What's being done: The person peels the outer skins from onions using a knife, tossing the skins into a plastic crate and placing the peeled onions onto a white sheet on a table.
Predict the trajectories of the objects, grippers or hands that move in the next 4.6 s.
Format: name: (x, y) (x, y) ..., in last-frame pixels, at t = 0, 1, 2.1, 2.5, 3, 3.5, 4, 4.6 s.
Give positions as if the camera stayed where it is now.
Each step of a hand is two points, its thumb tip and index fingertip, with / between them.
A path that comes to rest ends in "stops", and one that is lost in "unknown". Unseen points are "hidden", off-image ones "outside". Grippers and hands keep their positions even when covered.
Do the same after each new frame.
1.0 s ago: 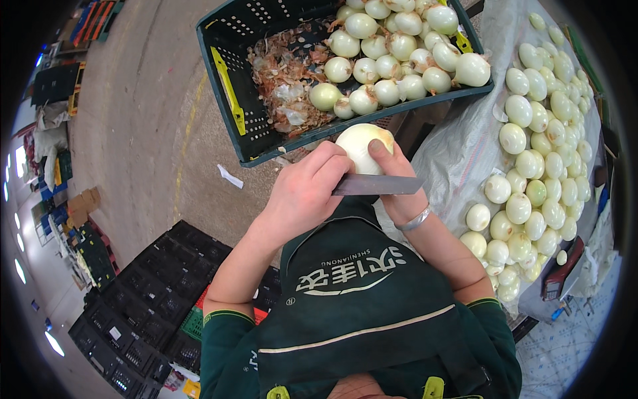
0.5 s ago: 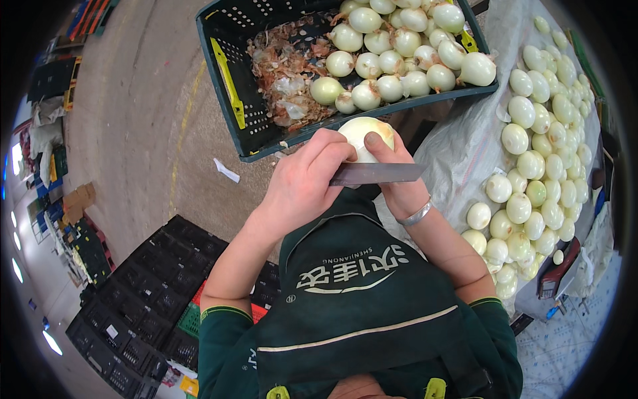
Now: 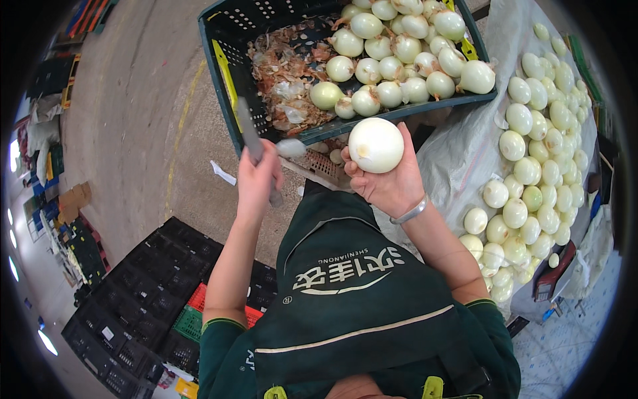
large peeled white onion: (376, 146) (443, 214) (449, 227) (484, 254) hidden hidden hidden hidden
steel knife: (255, 148) (430, 212) (450, 236) (414, 149) (336, 210) (311, 208) (245, 184) (250, 173)
left hand: (283, 158)/(278, 157) (423, 229)/(434, 216) (433, 248)/(439, 248) (398, 183)/(404, 165) (345, 226)/(349, 223) (325, 219)/(332, 221) (258, 195)/(267, 197) (257, 188)/(265, 190)
right hand: (402, 124)/(358, 132) (463, 204)/(434, 188) (473, 224)/(452, 209) (502, 262)/(497, 246) (522, 276)/(525, 282) (386, 275)/(385, 272) (359, 266)/(356, 254) (367, 283)/(370, 266)

